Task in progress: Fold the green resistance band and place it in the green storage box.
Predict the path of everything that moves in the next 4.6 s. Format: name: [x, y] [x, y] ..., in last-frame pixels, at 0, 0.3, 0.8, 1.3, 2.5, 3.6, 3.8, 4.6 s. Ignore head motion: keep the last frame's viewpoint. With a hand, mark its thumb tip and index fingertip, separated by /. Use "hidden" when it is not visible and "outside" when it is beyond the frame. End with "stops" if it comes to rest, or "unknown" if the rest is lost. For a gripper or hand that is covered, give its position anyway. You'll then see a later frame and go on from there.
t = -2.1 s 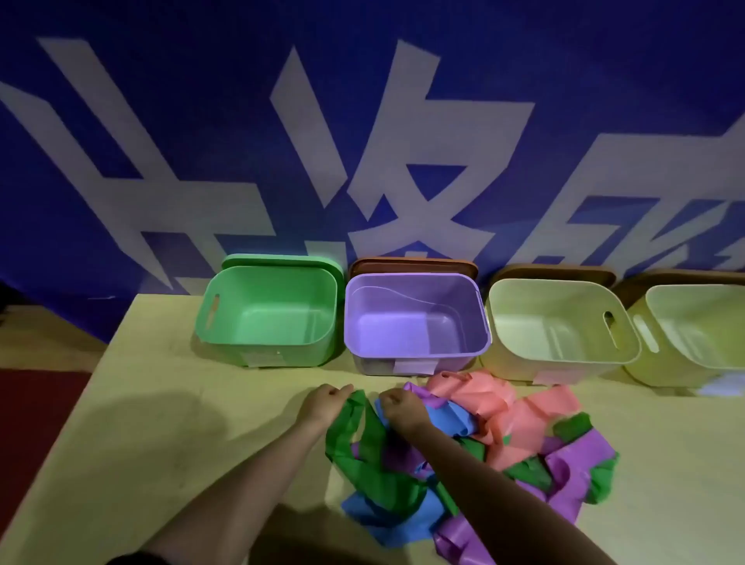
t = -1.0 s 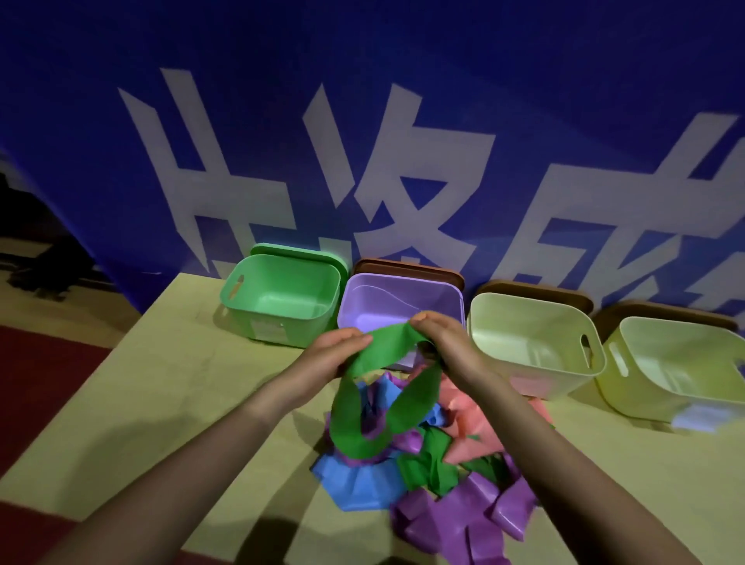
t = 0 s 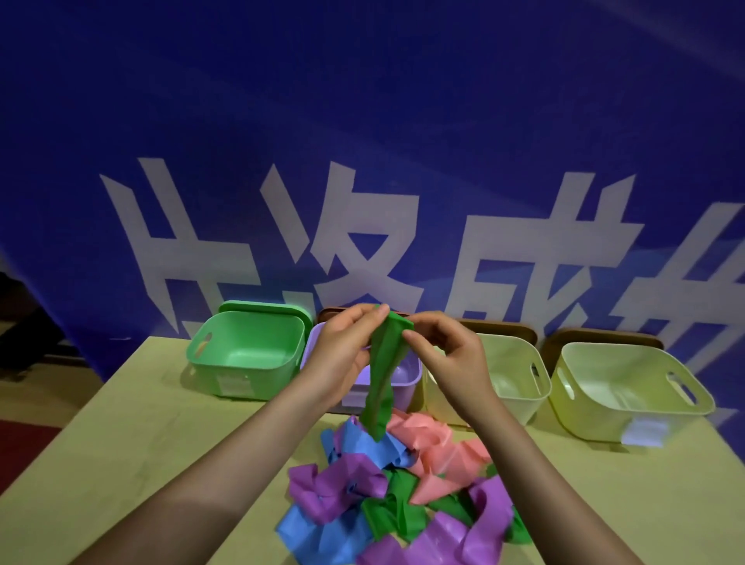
green resistance band: [384, 367] [401, 376] [404, 396] [401, 365] [361, 368] [334, 435] [338, 453] [346, 470]
left hand: [386, 308]/[395, 314] [390, 329]/[395, 327] [397, 329]/[395, 336] [378, 292]/[394, 295] [328, 304]/[336, 299] [281, 375]/[297, 358] [277, 393]/[296, 386] [321, 425]/[335, 415]
right hand: [402, 333]/[402, 323] [407, 333]/[408, 333] [411, 325]/[413, 334] [402, 363]/[405, 376] [388, 431]/[395, 429] [386, 466]/[390, 481] [383, 485]/[386, 497] [348, 472]/[344, 477]

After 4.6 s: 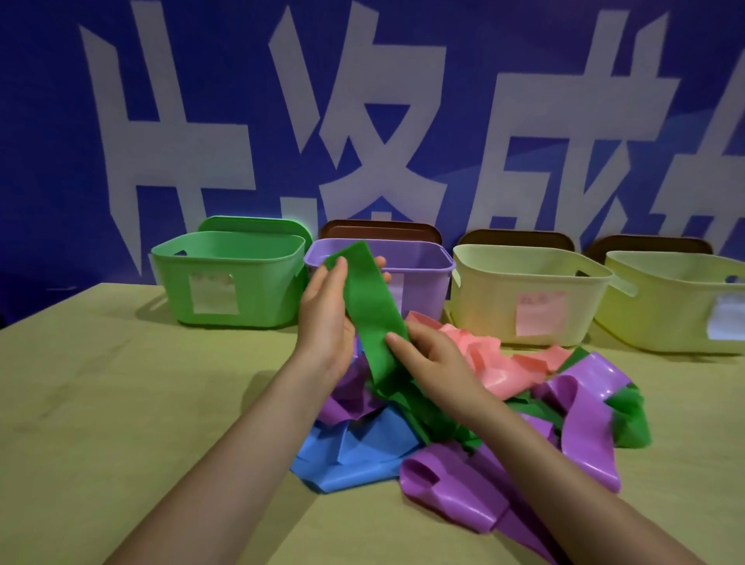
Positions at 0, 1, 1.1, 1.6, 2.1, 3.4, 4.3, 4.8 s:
green resistance band: [381, 332] [330, 355] [330, 356] [327, 340] [316, 383] [406, 374] [395, 386] [401, 386]
left hand: [347, 259]/[364, 252] [249, 289]/[256, 286] [249, 291]/[256, 290] [233, 297]/[238, 292] [252, 282]/[259, 282] [417, 309]/[432, 321] [393, 298]/[432, 319] [411, 304]/[424, 314]
right hand: [384, 335]/[377, 347] [392, 393]/[375, 398] [382, 383]/[383, 394] [403, 360]/[408, 380] [374, 428]/[403, 451] [444, 306]/[448, 307] [441, 316]/[424, 310] [428, 303]/[422, 314]

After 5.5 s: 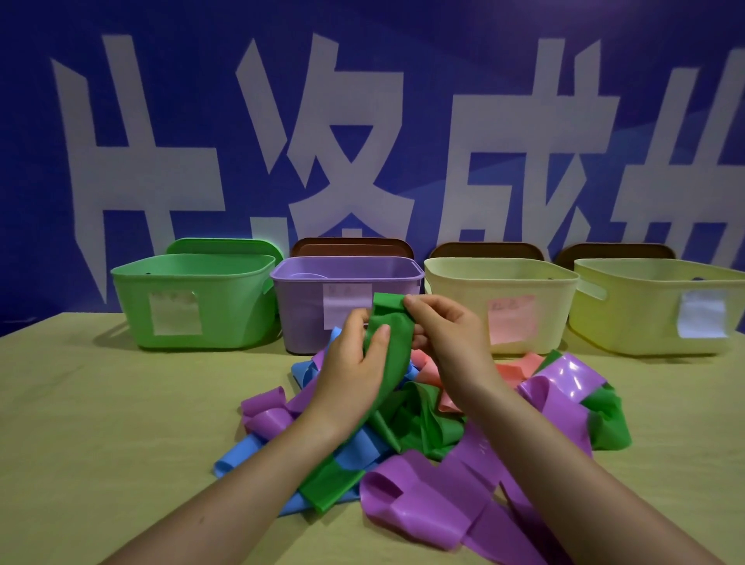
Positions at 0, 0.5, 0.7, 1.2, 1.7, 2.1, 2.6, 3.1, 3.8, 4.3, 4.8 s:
green resistance band: [382, 375] [370, 394] [366, 396] [356, 395] [357, 388] [355, 395] [360, 392] [352, 394] [374, 389] [364, 395] [360, 398]
left hand: [385, 322]/[394, 319] [370, 303]/[399, 316] [371, 303]/[389, 313] [368, 301]/[377, 323] [368, 309]/[386, 314] [364, 306]/[383, 306] [370, 309]/[389, 318] [362, 301]/[377, 321] [378, 320]/[398, 315] [368, 294]/[387, 309] [371, 291]/[388, 305]
right hand: [405, 300]/[397, 306] [396, 305]/[398, 320] [389, 308]/[394, 323] [382, 316]/[387, 321] [393, 312]/[381, 301] [393, 319]/[371, 309] [386, 313]/[385, 326] [378, 319]/[383, 326] [403, 301]/[403, 298] [395, 309]/[389, 300] [396, 308]/[378, 297]

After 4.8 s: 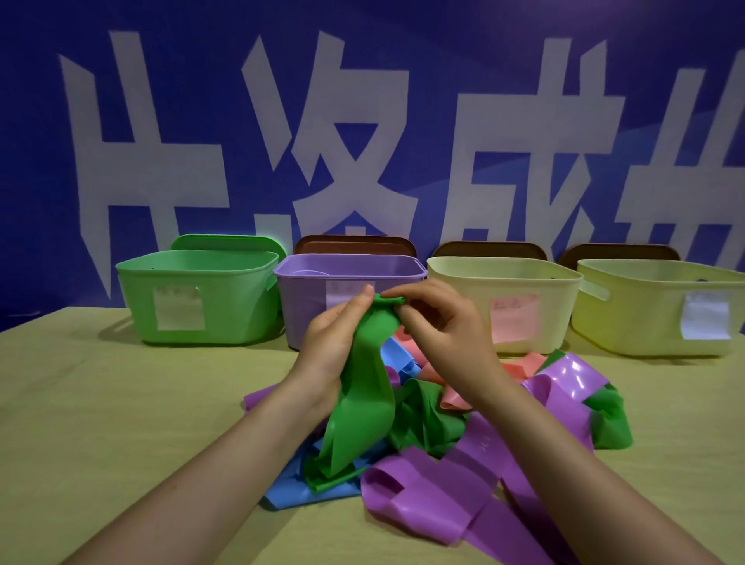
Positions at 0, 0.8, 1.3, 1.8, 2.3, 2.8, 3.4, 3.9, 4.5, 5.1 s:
green resistance band: [362, 394] [363, 392] [368, 387] [373, 383] [369, 383] [364, 385] [368, 386] [391, 345] [427, 353] [435, 374]
left hand: [375, 288]/[391, 301] [374, 303]/[388, 311] [380, 300]/[392, 308] [375, 307]/[395, 312] [360, 305]/[383, 303] [361, 299]/[384, 300] [373, 302]/[384, 314] [386, 290]/[421, 313] [417, 349]/[432, 361] [434, 385]/[397, 408]
right hand: [399, 304]/[381, 293] [388, 311]/[385, 316] [394, 306]/[389, 307] [399, 300]/[397, 296] [393, 308]/[382, 295] [389, 301]/[383, 283] [388, 309]/[383, 315] [436, 268]/[433, 270] [477, 292]/[471, 291] [451, 302]/[446, 301]

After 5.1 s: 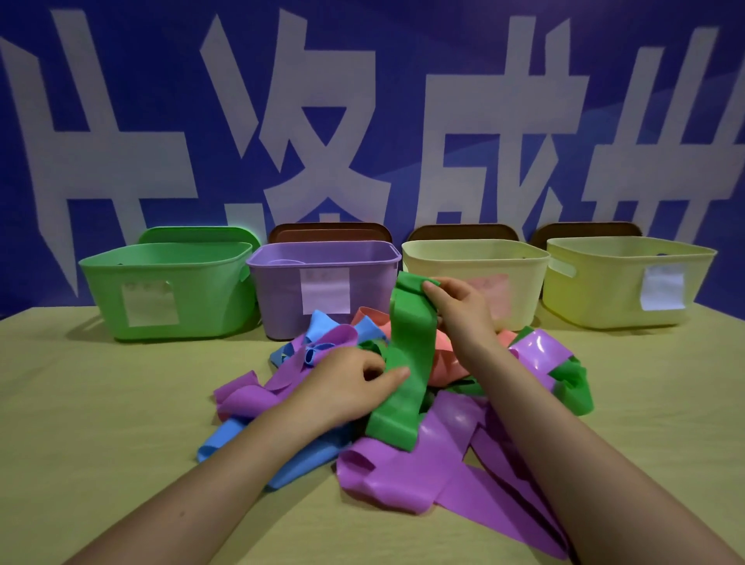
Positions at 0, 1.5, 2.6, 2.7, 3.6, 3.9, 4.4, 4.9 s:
green resistance band: [409, 355] [349, 378] [347, 353] [348, 352] [331, 357] [330, 358] [337, 354] [339, 355]
left hand: [407, 366]/[371, 389] [343, 275]/[361, 297] [345, 281]/[362, 296] [346, 279]/[369, 300] [335, 283]/[352, 299] [342, 287]/[357, 298] [344, 289]/[359, 302] [342, 295]/[356, 299]
right hand: [423, 285]/[417, 284] [365, 299]/[349, 282] [359, 285]/[346, 282] [362, 285]/[349, 286] [362, 303]/[356, 295] [361, 303]/[350, 293] [357, 305]/[352, 304] [353, 306]/[350, 307]

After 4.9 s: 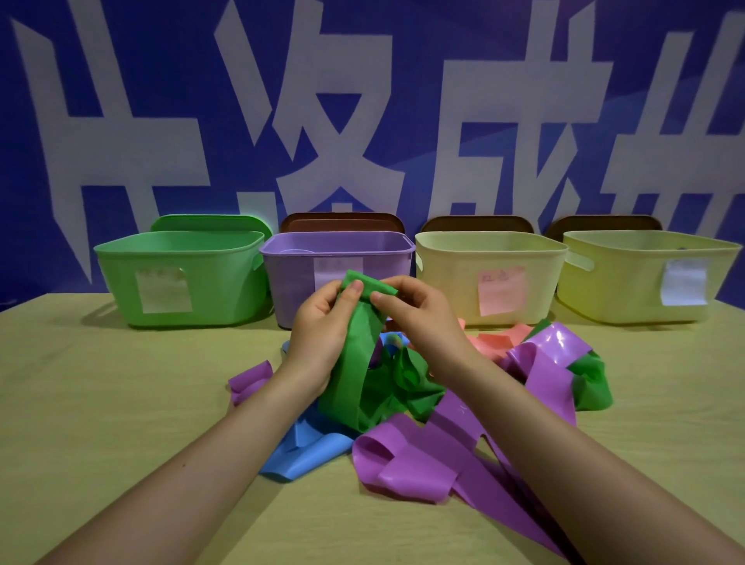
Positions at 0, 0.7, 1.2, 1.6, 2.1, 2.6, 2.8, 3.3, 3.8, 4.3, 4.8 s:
green resistance band: [355, 344] [363, 348] [357, 341] [358, 335] [364, 334] [369, 340] [370, 339] [356, 324] [359, 321] [369, 323] [369, 322]
left hand: [359, 284]/[373, 287] [366, 281]/[379, 307] [357, 275]/[375, 292] [351, 277]/[369, 291] [366, 282]/[380, 300] [363, 288]/[378, 294] [361, 286]/[376, 302] [352, 270]/[372, 296] [354, 275]/[371, 291] [359, 282]/[375, 297] [360, 282]/[376, 293]
right hand: [370, 295]/[367, 296] [377, 291]/[373, 288] [376, 302]/[362, 278] [373, 294]/[365, 292] [381, 294]/[384, 289] [379, 294]/[378, 285] [376, 295]/[375, 283] [375, 294]/[370, 277] [379, 276]/[370, 277] [371, 299]/[371, 294] [372, 298]/[370, 290]

